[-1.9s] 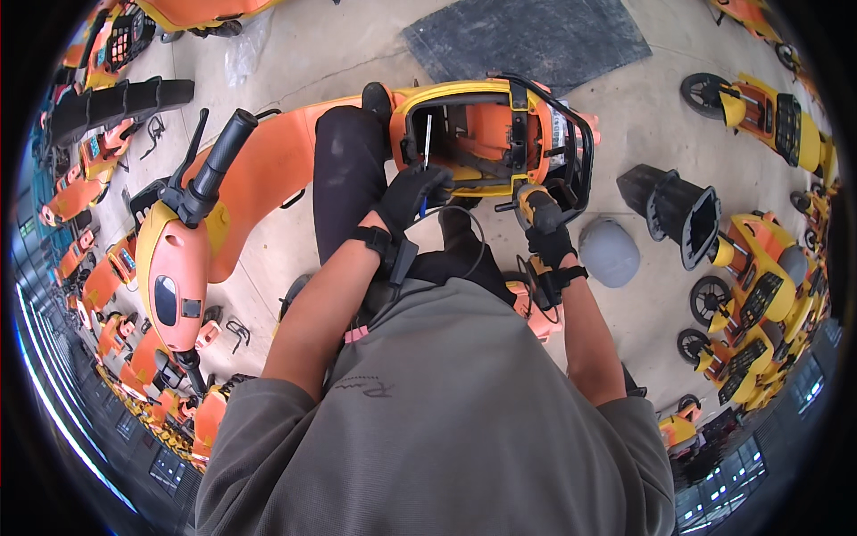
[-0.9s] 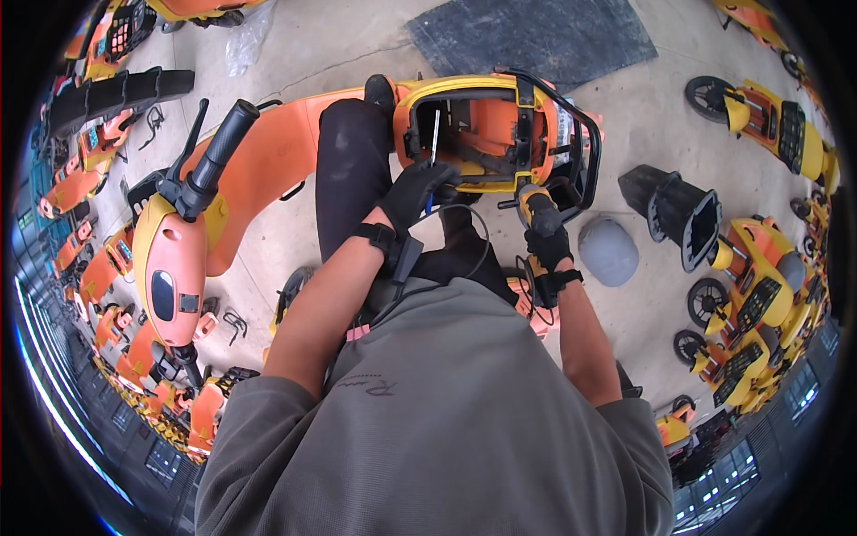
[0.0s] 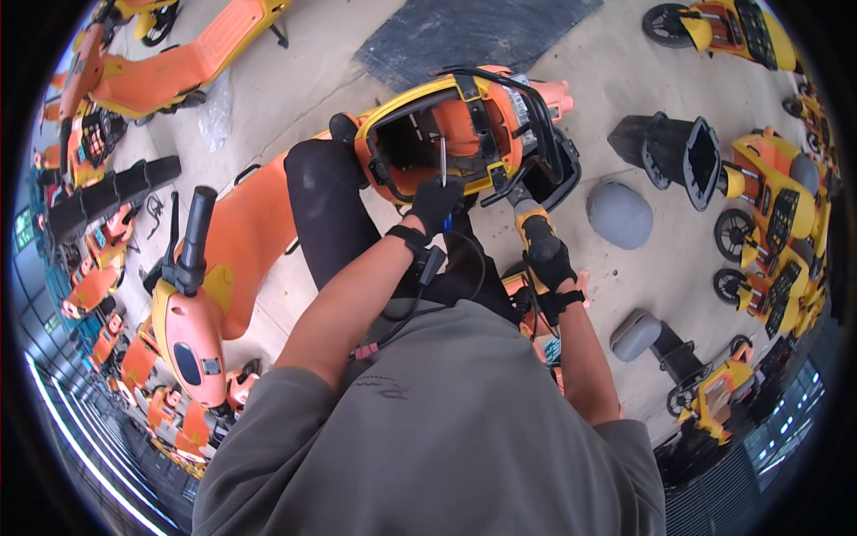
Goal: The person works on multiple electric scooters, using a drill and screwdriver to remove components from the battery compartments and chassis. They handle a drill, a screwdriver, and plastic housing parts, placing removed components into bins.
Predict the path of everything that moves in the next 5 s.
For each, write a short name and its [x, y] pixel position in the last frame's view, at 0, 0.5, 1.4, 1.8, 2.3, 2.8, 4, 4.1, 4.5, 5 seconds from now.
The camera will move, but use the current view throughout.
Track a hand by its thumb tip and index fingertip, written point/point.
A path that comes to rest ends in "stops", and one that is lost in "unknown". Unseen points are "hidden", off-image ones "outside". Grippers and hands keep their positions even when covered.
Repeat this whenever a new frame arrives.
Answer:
yellow and black cordless drill: [536, 230] [529, 284] [525, 287] [531, 296] [535, 273] [526, 149] [520, 119] [519, 120] [519, 117] [528, 123]
blue-handled screwdriver: [445, 181] [502, 177] [506, 185] [547, 217] [482, 188] [396, 159] [408, 148] stops
left hand: [465, 187]/[466, 189] [504, 189]/[501, 177] [500, 194]/[498, 183] [540, 219]/[550, 204] [488, 202]/[480, 201] [409, 154]/[413, 156] [420, 141]/[428, 144] stops
right hand: [525, 255]/[532, 242] [515, 300]/[519, 289] [513, 296]/[514, 287] [517, 304]/[522, 292] [524, 289]/[527, 281] [505, 171]/[509, 165] [504, 143]/[506, 138] [503, 142]/[505, 137] [499, 140]/[499, 135] [505, 151]/[506, 137]

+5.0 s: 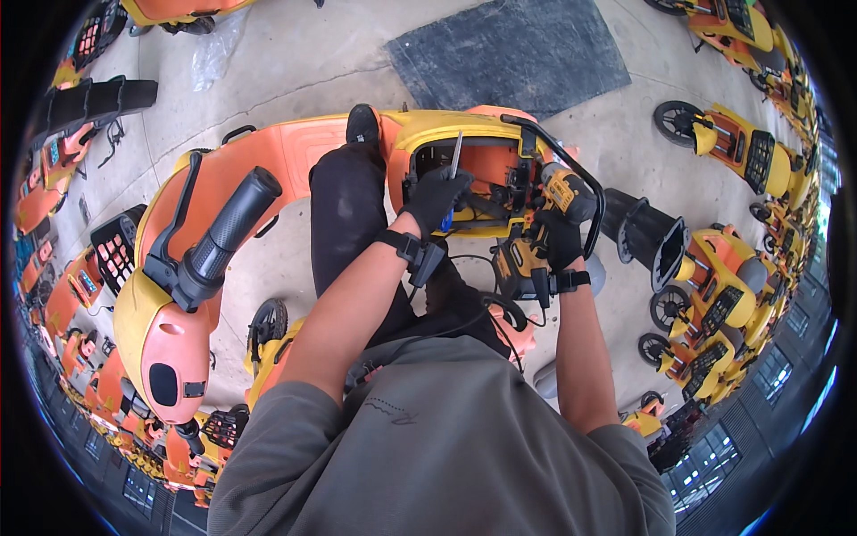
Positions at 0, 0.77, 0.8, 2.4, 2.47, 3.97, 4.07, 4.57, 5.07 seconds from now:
yellow and black cordless drill: [565, 196] [550, 187] [550, 187] [555, 193] [557, 194] [509, 329] [508, 329] [513, 328] [506, 340]
blue-handled screwdriver: [453, 178] [455, 179] [455, 179] [458, 173] [459, 173] [525, 149] [525, 146] [508, 273] [522, 268]
left hand: [470, 177]/[471, 181] [472, 176]/[474, 181] [472, 176]/[473, 181] [474, 172]/[476, 178] [475, 173]/[476, 178] [513, 152]/[513, 145] [514, 152]/[513, 144] [500, 274]/[507, 266] [515, 273]/[514, 268]
right hand: [536, 212]/[540, 199] [528, 205]/[528, 193] [528, 204]/[528, 195] [529, 209]/[531, 200] [530, 210]/[533, 200] [494, 341]/[501, 332] [495, 341]/[500, 330] [501, 338]/[505, 331] [489, 346]/[497, 341]

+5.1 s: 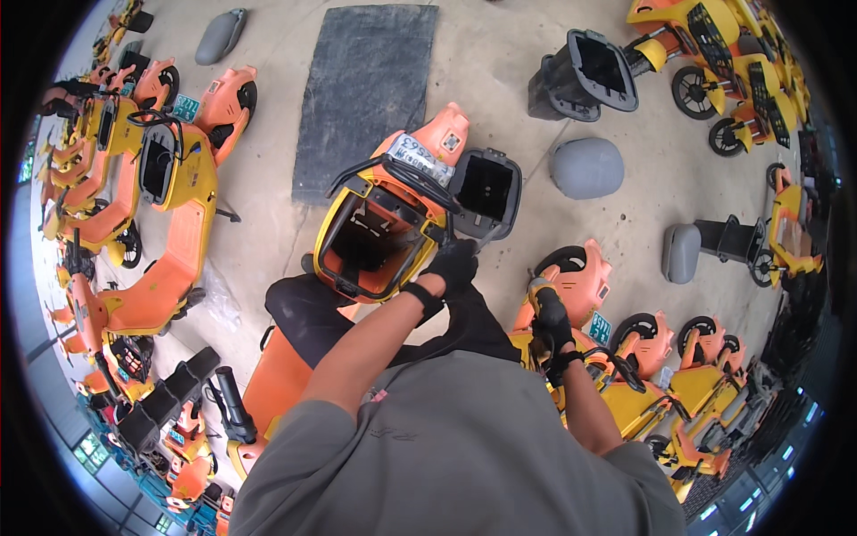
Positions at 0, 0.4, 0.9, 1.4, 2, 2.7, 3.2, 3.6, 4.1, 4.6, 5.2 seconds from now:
yellow and black cordless drill: [544, 300] [542, 275] [542, 234] [545, 243] [600, 254] [630, 208] [657, 209] [657, 197] [651, 185] [667, 91] outside
blue-handled screwdriver: [475, 245] [376, 266] [375, 297] [385, 346] [402, 353] [469, 247] [465, 253] [492, 242] [519, 208] [479, 111] [384, 29]
dark gray plastic battery bin: [486, 193] [486, 193] [486, 193] [486, 193] [486, 193] [486, 193] [486, 193] [493, 179] [538, 159] [506, 45] outside
left hand: [472, 256]/[470, 253] [394, 269]/[396, 267] [390, 301]/[393, 304] [394, 353]/[396, 356] [411, 358]/[412, 358] [484, 264]/[476, 261] [473, 252]/[463, 254] [500, 230]/[494, 234] [531, 199]/[525, 200] [503, 115]/[494, 95] [394, 11]/[396, 17]
right hand: [534, 319]/[536, 309] [534, 291]/[536, 293] [533, 241]/[537, 246] [540, 256]/[540, 259] [585, 266]/[585, 267] [625, 224]/[626, 214] [653, 229]/[652, 216] [649, 214]/[650, 205] [649, 190]/[642, 192] [659, 100]/[653, 94] outside

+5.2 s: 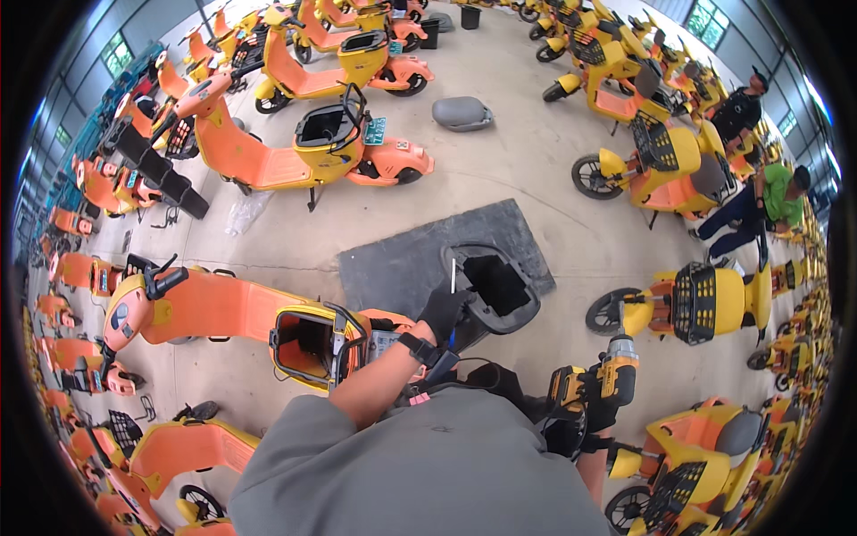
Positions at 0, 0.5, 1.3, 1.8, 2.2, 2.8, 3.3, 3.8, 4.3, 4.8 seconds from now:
yellow and black cordless drill: [616, 373] [593, 243] [588, 211] [576, 189] [560, 176] [551, 149] [544, 143] [502, 116] [439, 90] [384, 69]
blue-handled screwdriver: [453, 295] [424, 266] [397, 206] [437, 158] [435, 112] [415, 116] [432, 159] [397, 184] [381, 235] [365, 292]
dark gray plastic battery bin: [491, 287] [446, 240] [419, 191] [446, 147] [450, 103] [419, 108] [419, 121] stops
left hand: [472, 294]/[468, 297] [440, 263]/[436, 265] [410, 204]/[409, 208] [445, 144]/[444, 148] [443, 107]/[443, 110] [422, 114]/[420, 116] [441, 158]/[441, 161] [406, 183]/[406, 188] [390, 268]/[388, 269] [376, 293]/[376, 296]
right hand: [586, 379]/[602, 362] [580, 262]/[583, 255] [579, 223]/[579, 220] [574, 192]/[572, 191] [549, 185]/[550, 182] [543, 152]/[544, 156] [537, 147]/[539, 151] [499, 125]/[500, 122] [439, 101]/[438, 97] [384, 85]/[382, 83]

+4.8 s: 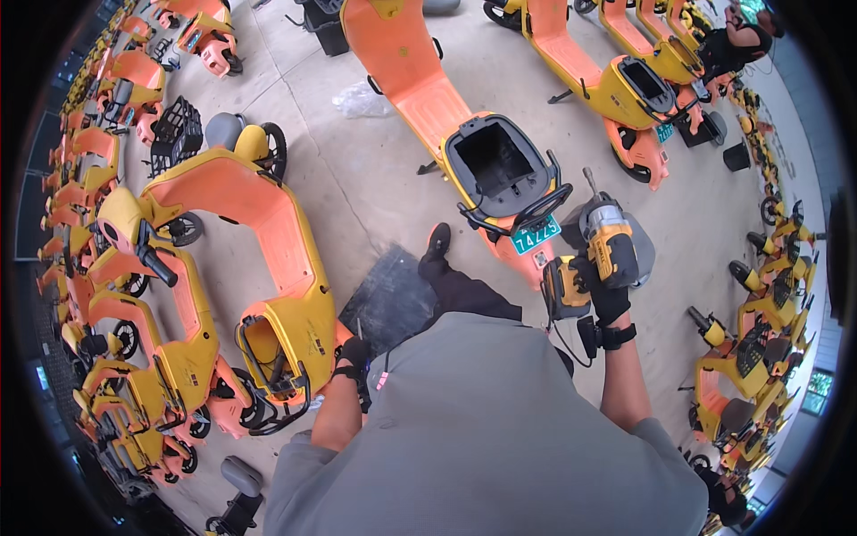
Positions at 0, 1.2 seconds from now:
yellow and black cordless drill: [609, 244] [573, 277]
blue-handled screwdriver: [360, 336] [389, 148]
left hand: [365, 349]/[364, 349] [387, 157]/[384, 159]
right hand: [579, 266]/[584, 254] [533, 260]/[555, 259]

